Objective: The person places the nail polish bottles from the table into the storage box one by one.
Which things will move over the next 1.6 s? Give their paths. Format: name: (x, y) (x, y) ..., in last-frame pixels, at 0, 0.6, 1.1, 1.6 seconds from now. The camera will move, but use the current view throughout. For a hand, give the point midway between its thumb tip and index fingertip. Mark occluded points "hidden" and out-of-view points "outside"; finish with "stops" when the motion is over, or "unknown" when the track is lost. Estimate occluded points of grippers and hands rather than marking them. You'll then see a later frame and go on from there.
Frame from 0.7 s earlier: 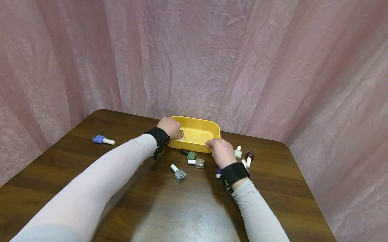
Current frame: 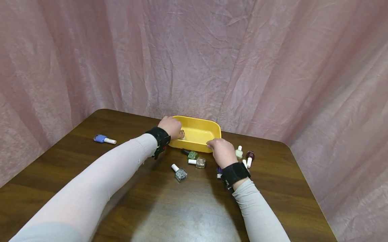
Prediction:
left hand: (179, 135) (183, 131) (183, 129) unknown

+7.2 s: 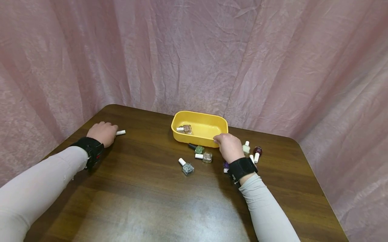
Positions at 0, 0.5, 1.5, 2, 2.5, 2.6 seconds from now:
blue nail polish bottle: (118, 133) (119, 132) (139, 127) (152, 125) (167, 121) hidden
left hand: (113, 134) (115, 135) (135, 131) (148, 128) (163, 124) unknown

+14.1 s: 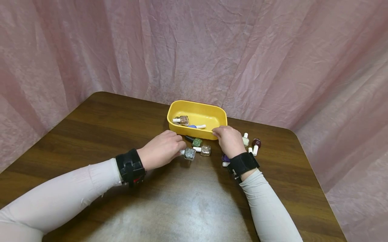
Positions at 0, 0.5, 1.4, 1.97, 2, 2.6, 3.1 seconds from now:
silver-blue glitter nail polish bottle: (189, 154) (193, 142) (196, 124) (197, 118) (197, 118) (199, 116) hidden
left hand: (181, 152) (183, 142) (187, 125) (190, 119) stops

